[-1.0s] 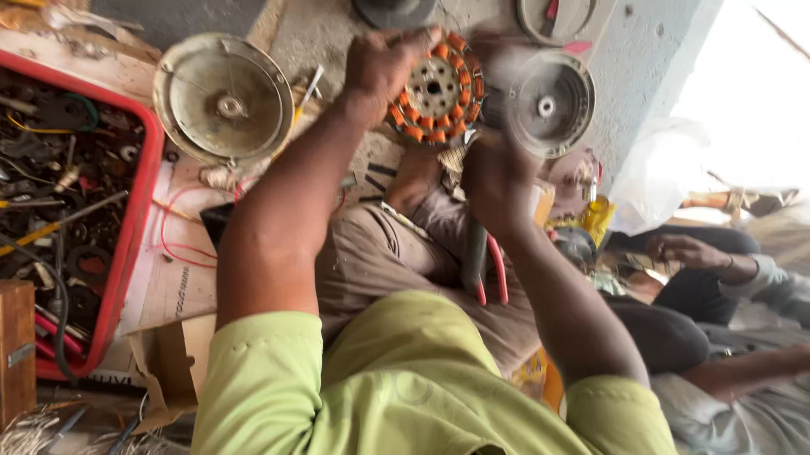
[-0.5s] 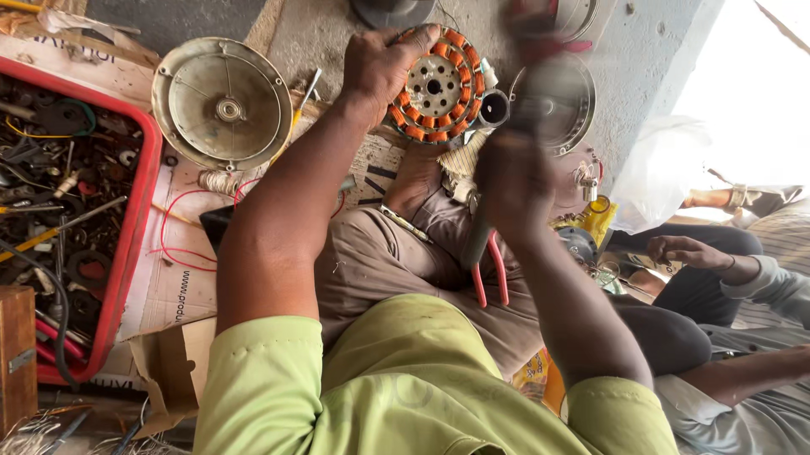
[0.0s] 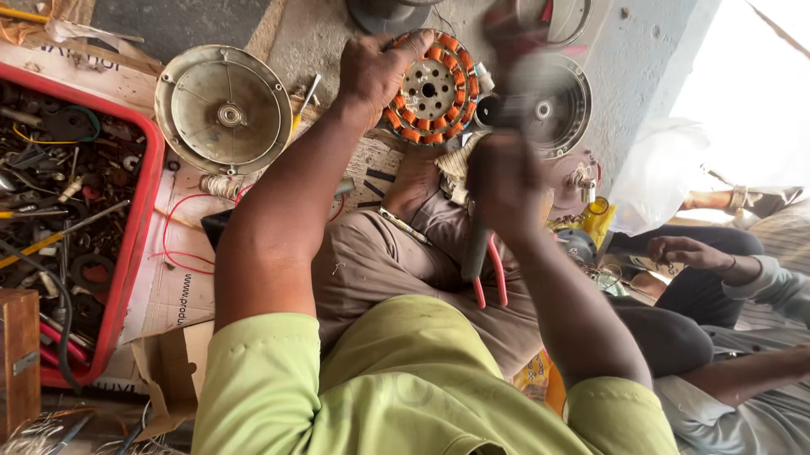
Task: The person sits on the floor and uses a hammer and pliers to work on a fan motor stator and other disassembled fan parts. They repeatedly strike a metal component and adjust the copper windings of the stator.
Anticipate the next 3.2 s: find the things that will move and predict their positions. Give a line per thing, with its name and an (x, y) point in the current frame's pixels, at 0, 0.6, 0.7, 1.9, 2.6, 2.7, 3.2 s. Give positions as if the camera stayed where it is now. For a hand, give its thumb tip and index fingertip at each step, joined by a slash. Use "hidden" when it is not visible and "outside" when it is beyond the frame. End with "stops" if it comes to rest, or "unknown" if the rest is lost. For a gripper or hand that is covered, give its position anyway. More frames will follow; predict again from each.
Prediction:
fan stator with copper windings: (429, 90) (438, 95) (440, 83) (347, 138) (375, 182) (366, 174) (338, 149)
hammer with dark handle: (499, 149) (486, 315) (477, 313) (471, 317) (458, 294) stops
left hand: (424, 43)/(420, 47) (462, 102)/(433, 7) (461, 132)/(444, 5) (185, 81)/(367, 63) (253, 154)/(402, 100) (247, 151)/(383, 103) (229, 146)/(349, 109)
right hand: (489, 128)/(503, 82) (461, 292)/(464, 273) (453, 299)/(459, 269) (456, 307)/(466, 311) (414, 223)/(417, 209) (404, 223)/(411, 212) (399, 218)/(405, 208)

